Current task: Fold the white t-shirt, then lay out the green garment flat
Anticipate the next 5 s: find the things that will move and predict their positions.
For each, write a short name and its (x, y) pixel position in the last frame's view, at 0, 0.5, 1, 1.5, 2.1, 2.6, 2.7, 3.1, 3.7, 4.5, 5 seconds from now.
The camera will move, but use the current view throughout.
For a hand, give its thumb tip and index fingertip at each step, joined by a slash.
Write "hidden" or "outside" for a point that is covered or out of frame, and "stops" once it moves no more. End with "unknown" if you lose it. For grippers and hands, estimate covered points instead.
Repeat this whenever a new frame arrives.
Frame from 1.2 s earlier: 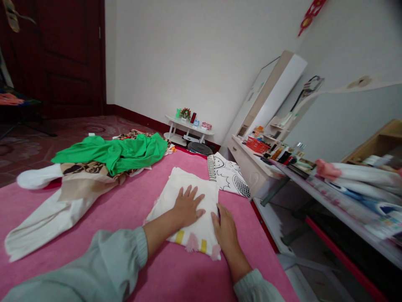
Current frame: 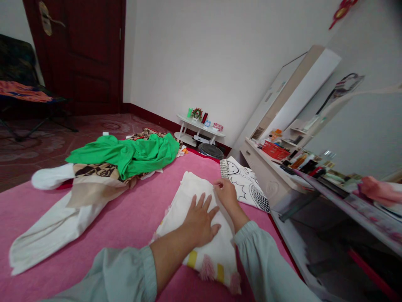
white t-shirt with yellow and pink letters: (199, 228) (187, 214) (190, 220) (199, 224) (197, 220) (197, 220) (197, 220) (190, 218) (194, 222) stops
left hand: (222, 226)/(219, 207) (218, 227)/(221, 203) (221, 224)/(217, 205) (198, 195)/(201, 192) (179, 184)/(182, 180) (179, 180)/(182, 179) (178, 180)/(181, 179) (178, 180)/(181, 177) (183, 179)/(182, 180) (189, 180)/(187, 180) (200, 197)/(197, 202)
right hand: (218, 186)/(215, 184) (188, 173)/(189, 170) (200, 171)/(203, 169) (212, 196)/(215, 192) (204, 198)/(204, 193) (194, 206)/(191, 196) (191, 201)/(188, 194) unknown

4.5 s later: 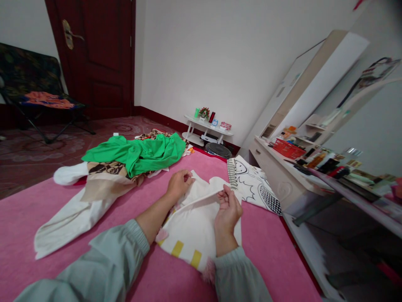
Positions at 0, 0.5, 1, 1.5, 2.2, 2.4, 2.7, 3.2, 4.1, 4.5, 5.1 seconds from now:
white t-shirt with yellow and pink letters: (200, 221) (200, 221) (200, 221) (201, 222) (199, 219) (200, 219) (202, 221) (204, 222) (204, 222) (207, 214) (190, 207)
left hand: (194, 179)/(192, 178) (204, 196)/(202, 201) (202, 198)/(204, 195) (205, 206)/(208, 206) (199, 185)/(194, 193) (193, 176)/(191, 183) (202, 191)/(210, 186) (209, 206)/(210, 192) (178, 240)/(178, 212) (166, 243)/(171, 231) (165, 202)/(172, 196)
right hand: (230, 190)/(226, 187) (232, 191)/(228, 186) (240, 190)/(235, 184) (244, 189)/(237, 182) (215, 183)/(213, 176) (216, 187)/(214, 182) (214, 193)/(212, 180) (211, 196)/(213, 187) (204, 194)/(204, 196) (181, 189)/(184, 187) (200, 159)/(197, 158)

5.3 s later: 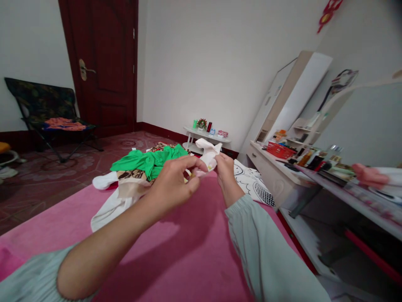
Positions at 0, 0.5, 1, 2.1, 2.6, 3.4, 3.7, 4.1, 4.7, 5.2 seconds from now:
white t-shirt with yellow and pink letters: (208, 158) (204, 208) (206, 211) (205, 211) (211, 227) (209, 229) (207, 229) (206, 231) stops
left hand: (197, 175)/(206, 173) (230, 245)/(236, 239) unknown
right hand: (215, 156)/(211, 152) (243, 208)/(242, 200) (217, 211)/(218, 200) (225, 211)/(230, 205) (237, 219)/(238, 217) (225, 204)/(220, 201) (225, 204)/(221, 201) (224, 205)/(222, 202) (223, 197)/(222, 197) (226, 203)/(224, 203)

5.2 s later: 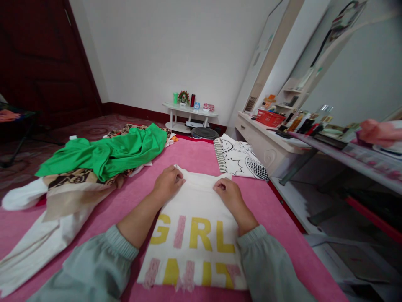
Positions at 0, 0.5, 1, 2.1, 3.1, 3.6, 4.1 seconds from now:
white t-shirt with yellow and pink letters: (196, 225) (197, 224) (197, 223) (197, 224) (198, 220) (199, 222) (212, 217)
left hand: (184, 180)/(182, 179) (176, 174)/(178, 166) (171, 173)/(172, 162) (177, 174)/(178, 171) (176, 177)/(179, 166) (166, 233)/(168, 217) (221, 249)/(228, 237)
right hand: (217, 187)/(215, 188) (233, 182)/(230, 177) (230, 184)/(226, 180) (230, 184)/(226, 181) (223, 187)/(230, 178) (235, 230)/(238, 207) (217, 210)/(212, 215)

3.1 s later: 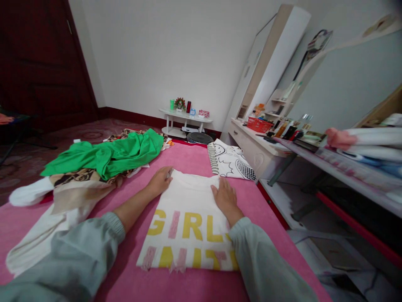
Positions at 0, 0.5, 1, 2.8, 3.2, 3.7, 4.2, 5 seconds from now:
white t-shirt with yellow and pink letters: (192, 217) (191, 217) (203, 210) (237, 159) (231, 161) stops
left hand: (171, 178)/(174, 168) (162, 224)/(164, 213) (208, 233)/(215, 224) (186, 183)/(187, 176) (186, 183)/(188, 177) (186, 184)/(187, 177) (187, 201)/(184, 188) (185, 204)/(183, 190)
right hand: (214, 186)/(221, 178) (223, 223)/(227, 203) (206, 203)/(203, 209) (245, 154)/(245, 155) (222, 161)/(221, 154) (210, 179)/(216, 169) (207, 199)/(212, 189) (214, 198)/(212, 192)

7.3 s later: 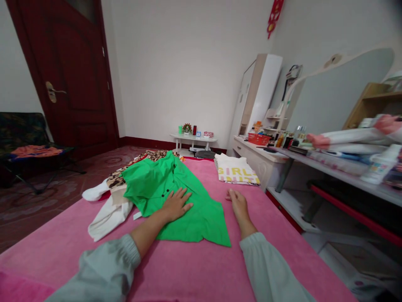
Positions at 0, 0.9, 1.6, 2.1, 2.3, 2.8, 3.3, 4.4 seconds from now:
green garment with black buttons: (178, 198) (207, 194) (202, 192) (201, 192) (196, 200) (193, 217) stops
left hand: (192, 205)/(191, 194) (186, 197)/(189, 191) (185, 200)/(185, 194) (186, 187)/(183, 190) (185, 195)/(184, 200) (176, 196)/(176, 185) (164, 186)/(170, 180) (162, 239)/(167, 238)
right hand: (230, 189)/(227, 193) (255, 196)/(256, 193) (227, 200)/(228, 195) (225, 194)/(222, 191) (220, 197)/(218, 201) (213, 197)/(218, 186) (241, 187)/(240, 188) unknown

